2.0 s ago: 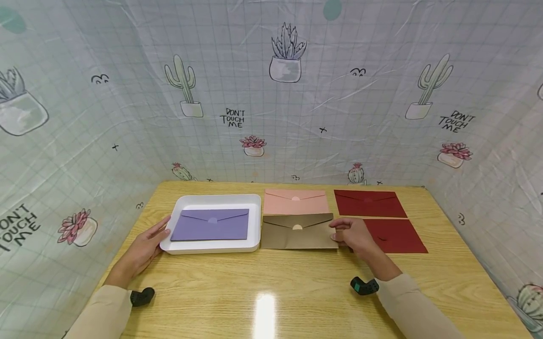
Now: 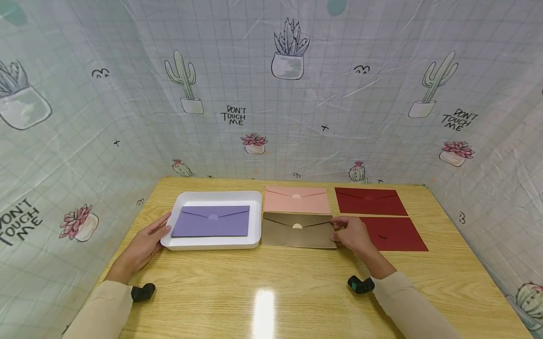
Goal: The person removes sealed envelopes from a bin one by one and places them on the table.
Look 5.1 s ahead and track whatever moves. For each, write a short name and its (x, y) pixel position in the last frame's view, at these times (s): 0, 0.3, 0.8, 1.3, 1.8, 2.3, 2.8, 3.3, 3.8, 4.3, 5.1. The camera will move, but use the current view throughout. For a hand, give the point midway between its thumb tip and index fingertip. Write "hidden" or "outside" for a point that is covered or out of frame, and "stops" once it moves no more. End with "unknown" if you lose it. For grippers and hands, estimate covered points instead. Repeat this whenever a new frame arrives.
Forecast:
right hand: (329, 230) (330, 231) (330, 230) (331, 231) (336, 228) (332, 225) (320, 223) (310, 223) (300, 222) (289, 220) (267, 218)

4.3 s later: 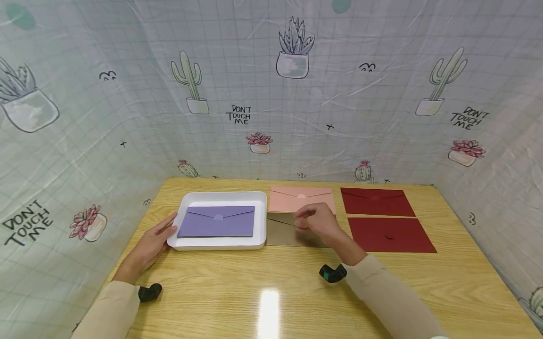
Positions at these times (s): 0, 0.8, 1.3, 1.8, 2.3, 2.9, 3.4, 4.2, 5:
purple envelope: (217, 221) (217, 221) (217, 221) (217, 221) (218, 222) (218, 219) (218, 215) (221, 215) (234, 211)
right hand: (294, 220) (273, 218) (261, 217) (250, 213) (241, 212) (245, 209) (249, 207) (250, 210) (264, 207)

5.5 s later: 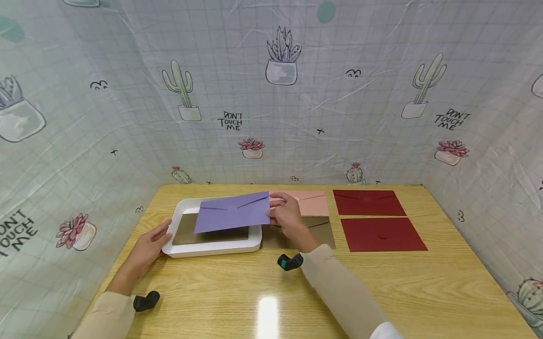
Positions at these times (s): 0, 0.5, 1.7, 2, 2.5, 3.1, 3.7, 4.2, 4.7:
purple envelope: (234, 212) (242, 209) (267, 213) (274, 214) (290, 219) (308, 221) (327, 224) (345, 228) (360, 236)
right hand: (265, 205) (273, 203) (301, 206) (309, 208) (326, 213) (344, 215) (363, 218) (382, 224) (399, 232)

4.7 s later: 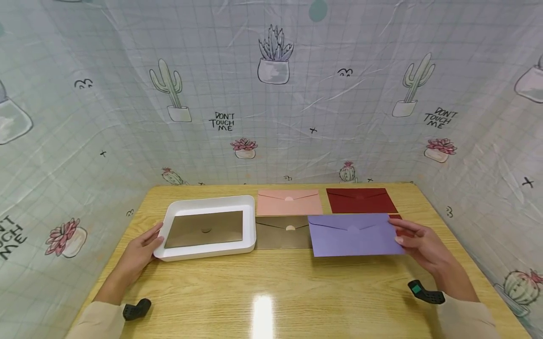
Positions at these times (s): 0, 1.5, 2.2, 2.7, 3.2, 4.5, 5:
purple envelope: (355, 234) (384, 252) (393, 258) (396, 262) (398, 265) (398, 272) hidden
right hand: (392, 229) (424, 248) (432, 253) (436, 256) (438, 259) (436, 266) unknown

